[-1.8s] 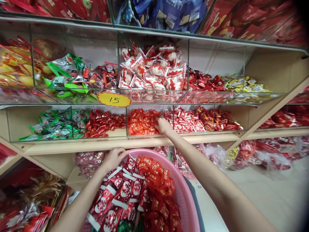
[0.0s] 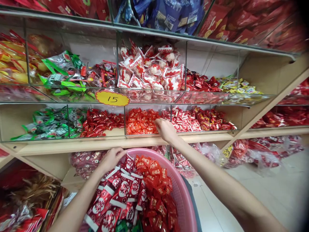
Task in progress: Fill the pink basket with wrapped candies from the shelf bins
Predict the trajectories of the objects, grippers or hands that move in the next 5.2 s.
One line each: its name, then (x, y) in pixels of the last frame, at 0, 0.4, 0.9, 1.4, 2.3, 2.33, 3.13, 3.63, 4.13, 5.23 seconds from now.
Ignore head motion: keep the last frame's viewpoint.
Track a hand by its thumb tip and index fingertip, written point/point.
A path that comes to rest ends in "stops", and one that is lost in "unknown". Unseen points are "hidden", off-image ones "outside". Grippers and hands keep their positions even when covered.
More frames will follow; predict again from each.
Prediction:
orange wrapped candy: hidden hidden (150, 129) (152, 125) (161, 159) (162, 159) hidden hidden hidden hidden
orange wrapped candy: hidden hidden hidden hidden hidden hidden hidden (158, 126) (141, 154) (131, 150)
left hand: (127, 152)/(124, 158) (127, 152)/(123, 158) (127, 152)/(124, 158) (127, 152)/(124, 158) (127, 152)/(123, 159) (127, 152)/(123, 159) (127, 152)/(124, 158) (127, 152)/(124, 158) (127, 151)/(129, 152) (125, 151)/(126, 152)
right hand: (158, 126)/(154, 126) (152, 128)/(151, 128) (148, 130)/(151, 129) (148, 127)/(151, 128) (157, 156)/(156, 158) (158, 156)/(157, 158) (160, 127)/(158, 127) (160, 125)/(159, 126) (139, 153)/(141, 153) (132, 150)/(135, 150)

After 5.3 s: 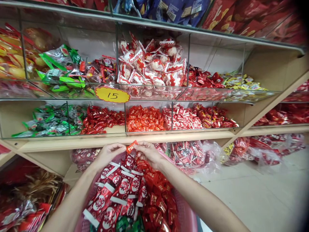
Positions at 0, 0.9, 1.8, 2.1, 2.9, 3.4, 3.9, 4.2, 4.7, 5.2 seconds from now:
orange wrapped candy: (131, 147) (143, 163) hidden hidden hidden hidden hidden hidden hidden hidden
orange wrapped candy: hidden hidden hidden (131, 122) (136, 134) (130, 151) stops
right hand: (133, 146)/(135, 146) (144, 166)/(144, 166) (140, 124)/(133, 122) (136, 124)/(129, 123) (140, 133)/(140, 133) (132, 151)/(133, 153) (135, 147)/(134, 154) (136, 148)/(134, 153) (138, 145)/(136, 150) (134, 150)/(139, 156)

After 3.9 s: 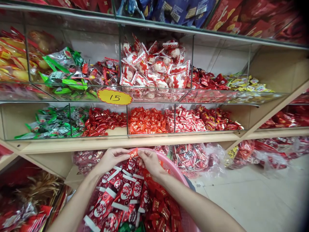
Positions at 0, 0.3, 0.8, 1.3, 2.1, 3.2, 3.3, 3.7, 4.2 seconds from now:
orange wrapped candy: (133, 153) (133, 153) (134, 152) (133, 154) (131, 159) (155, 164) (154, 163) hidden hidden
left hand: (130, 156)/(132, 153) (130, 156)/(129, 154) (129, 154)/(127, 156) (132, 156)/(132, 156) (129, 152)/(129, 154) (129, 148)/(131, 155) stops
right hand: (137, 150)/(136, 157) (138, 150)/(136, 156) (140, 148)/(138, 153) (136, 153)/(141, 159) (134, 161)/(137, 165) (158, 162)/(165, 169) (157, 163)/(164, 169) (158, 161)/(166, 165) (145, 123)/(150, 126)

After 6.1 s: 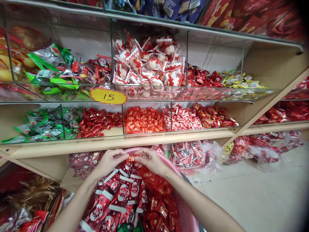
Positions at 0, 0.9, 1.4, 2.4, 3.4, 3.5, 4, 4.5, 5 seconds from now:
orange wrapped candy: (132, 159) (132, 153) (135, 153) (140, 151) (141, 161) (141, 161) hidden hidden hidden
right hand: (135, 159)/(135, 157) (138, 153)/(139, 155) (136, 156)/(137, 152) (144, 149)/(143, 151) (144, 159)/(140, 156) (143, 160)/(139, 158) (143, 123)/(142, 122) (141, 127)/(142, 126) (141, 133)/(141, 128)

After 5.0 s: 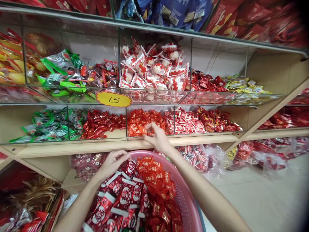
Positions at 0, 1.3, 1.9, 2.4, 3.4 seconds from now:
pink plastic basket: (139, 198) (139, 199) (138, 198) (138, 198) (138, 206)
orange wrapped candy: (145, 131) (134, 158) (135, 156) (133, 157) (166, 169)
right hand: (144, 135)/(145, 131) (135, 153)/(130, 162) (138, 149)/(141, 156) (138, 150)/(141, 157) (164, 173)/(167, 171)

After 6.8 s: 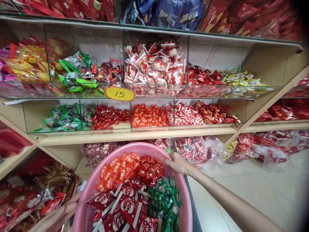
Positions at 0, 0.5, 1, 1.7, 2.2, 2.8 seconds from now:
pink plastic basket: (133, 192) (127, 192) (120, 193) (109, 191) (114, 187) (111, 187)
right hand: (166, 160)/(170, 165) (149, 155)/(151, 157) (141, 158)/(142, 159) (131, 159)/(133, 159) (112, 125)/(113, 128) (115, 128)/(118, 122)

